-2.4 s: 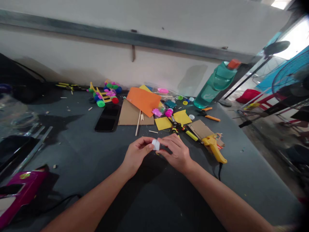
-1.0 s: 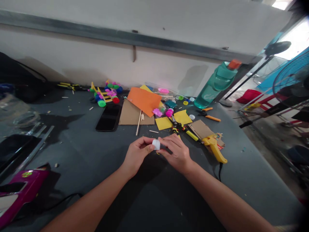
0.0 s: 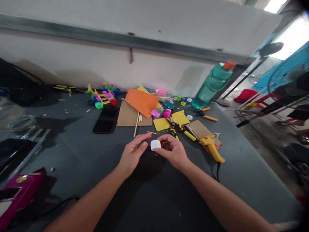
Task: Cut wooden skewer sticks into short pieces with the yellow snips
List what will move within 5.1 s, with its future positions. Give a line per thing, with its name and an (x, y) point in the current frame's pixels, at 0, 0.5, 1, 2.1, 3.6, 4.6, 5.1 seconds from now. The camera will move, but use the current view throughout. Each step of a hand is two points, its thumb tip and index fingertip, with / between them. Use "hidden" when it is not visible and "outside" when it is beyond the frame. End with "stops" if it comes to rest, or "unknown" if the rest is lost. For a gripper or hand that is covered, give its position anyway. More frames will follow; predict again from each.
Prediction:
white plastic bottle cap piece: (155, 145) (165, 135) (164, 136) (135, 133) (147, 142) stops
short wooden skewer piece: (152, 132) (152, 132) (152, 132) (152, 132) (150, 143) stops
left hand: (148, 143)/(151, 135) (140, 145)/(143, 147) (141, 137)/(141, 147) (137, 136)/(135, 131) (146, 146)/(149, 139) stops
right hand: (156, 150)/(158, 142) (167, 136)/(167, 135) (166, 137)/(166, 136) (157, 138)/(151, 132) (155, 143)/(150, 143) (156, 142)/(153, 142) (156, 140)/(154, 141)

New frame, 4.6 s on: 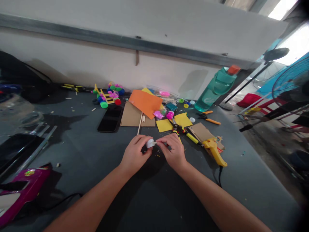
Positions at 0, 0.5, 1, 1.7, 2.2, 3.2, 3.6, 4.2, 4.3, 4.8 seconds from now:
short wooden skewer piece: (154, 144) (155, 142) (157, 138) (158, 138) (158, 138) (155, 142) (153, 142) (157, 142) (157, 142) (152, 146)
left hand: (149, 147)/(154, 139) (150, 146)/(153, 140) (152, 145)/(151, 137) (154, 144)/(153, 140) (154, 144)/(153, 140) (151, 141)/(154, 137) (148, 138)/(153, 138) stops
right hand: (159, 142)/(156, 143) (159, 141)/(157, 142) (163, 139)/(159, 138) (161, 140)/(160, 138) (162, 140)/(160, 139) (157, 145)/(156, 144) (157, 146)/(154, 146) (161, 144)/(158, 144) (160, 144)/(158, 145) (157, 149)/(154, 150)

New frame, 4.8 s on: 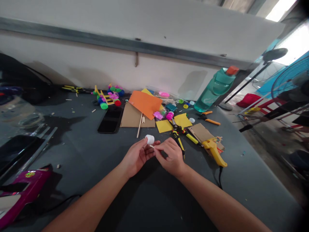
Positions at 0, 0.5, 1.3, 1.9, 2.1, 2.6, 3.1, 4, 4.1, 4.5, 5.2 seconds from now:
white plastic bottle cap piece: (150, 139) (153, 142) (156, 142) (155, 143) (155, 143) (156, 144) (155, 144) (156, 145) (155, 144) (153, 139) (150, 137)
short wooden skewer piece: (152, 146) (162, 142) stops
left hand: (148, 139)/(153, 139) (153, 142)/(154, 143) (155, 146)/(154, 140) (154, 145)/(153, 140) (154, 145)/(153, 141) (155, 148)/(154, 143) (154, 147)/(154, 142) (155, 148)/(154, 142) (154, 147)/(154, 141) (151, 141)/(151, 138) (145, 139)/(150, 138)
right hand: (157, 150)/(154, 151) (157, 148)/(159, 135) (158, 148)/(157, 138) (159, 145)/(157, 141) (158, 146)/(157, 141) (159, 147)/(158, 142) (159, 148)/(158, 142) (158, 148)/(157, 143) (159, 147)/(158, 141) (163, 144)/(161, 134) (168, 139)/(166, 149)

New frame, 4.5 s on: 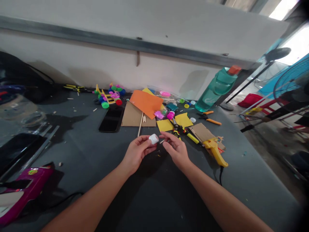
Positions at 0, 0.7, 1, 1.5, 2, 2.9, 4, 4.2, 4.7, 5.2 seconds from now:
left hand: (152, 140)/(152, 137) (146, 138)/(151, 137) (149, 140)/(150, 135) (154, 148)/(154, 137) (154, 145)/(154, 137) stops
right hand: (164, 143)/(162, 133) (169, 138)/(167, 148) (168, 139)/(161, 136) (160, 143)/(157, 139) (159, 147)/(159, 138) (158, 147)/(157, 140) (161, 148)/(157, 141) (161, 148)/(157, 141) (158, 146)/(156, 140) (158, 145)/(155, 140)

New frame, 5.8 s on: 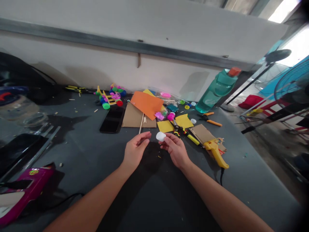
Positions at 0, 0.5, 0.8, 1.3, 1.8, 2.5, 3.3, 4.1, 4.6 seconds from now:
white plastic bottle cap piece: (161, 137) (163, 135) (165, 134) (162, 137) (158, 142) stops
left hand: (149, 140)/(150, 133) (148, 139)/(147, 137) (148, 139)/(147, 137) (149, 139)/(150, 140) (155, 144)/(156, 138) stops
right hand: (165, 138)/(164, 135) (169, 135)/(166, 135) (170, 134)/(167, 135) (168, 135)/(164, 138) (162, 139)/(161, 144) (161, 142)/(162, 146) (159, 143)/(160, 143) stops

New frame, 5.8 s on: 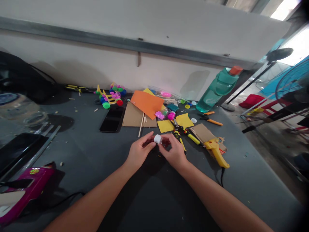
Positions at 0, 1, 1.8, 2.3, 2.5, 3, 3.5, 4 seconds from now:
left hand: (155, 143)/(154, 133) (155, 143)/(155, 135) (153, 139)/(155, 138) stops
right hand: (160, 145)/(160, 139) (160, 146)/(159, 136) (160, 148)/(156, 138) (160, 149)/(157, 136) (160, 150)/(160, 132) (158, 148)/(158, 140) stops

